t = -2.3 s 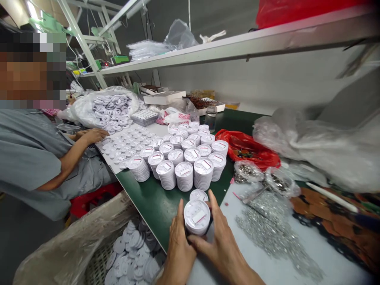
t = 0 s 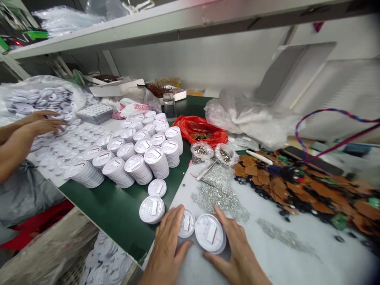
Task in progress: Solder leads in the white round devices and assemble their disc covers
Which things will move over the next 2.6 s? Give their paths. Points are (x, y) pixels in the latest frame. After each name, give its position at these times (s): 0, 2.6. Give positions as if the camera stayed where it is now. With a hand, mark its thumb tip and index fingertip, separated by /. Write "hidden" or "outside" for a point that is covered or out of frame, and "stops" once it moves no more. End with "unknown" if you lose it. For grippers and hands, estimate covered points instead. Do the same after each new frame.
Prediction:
white round device: (186, 224) (208, 235)
left hand: (179, 236)/(183, 209) (141, 228)/(126, 202)
right hand: (212, 248)/(216, 209) (156, 233)/(154, 193)

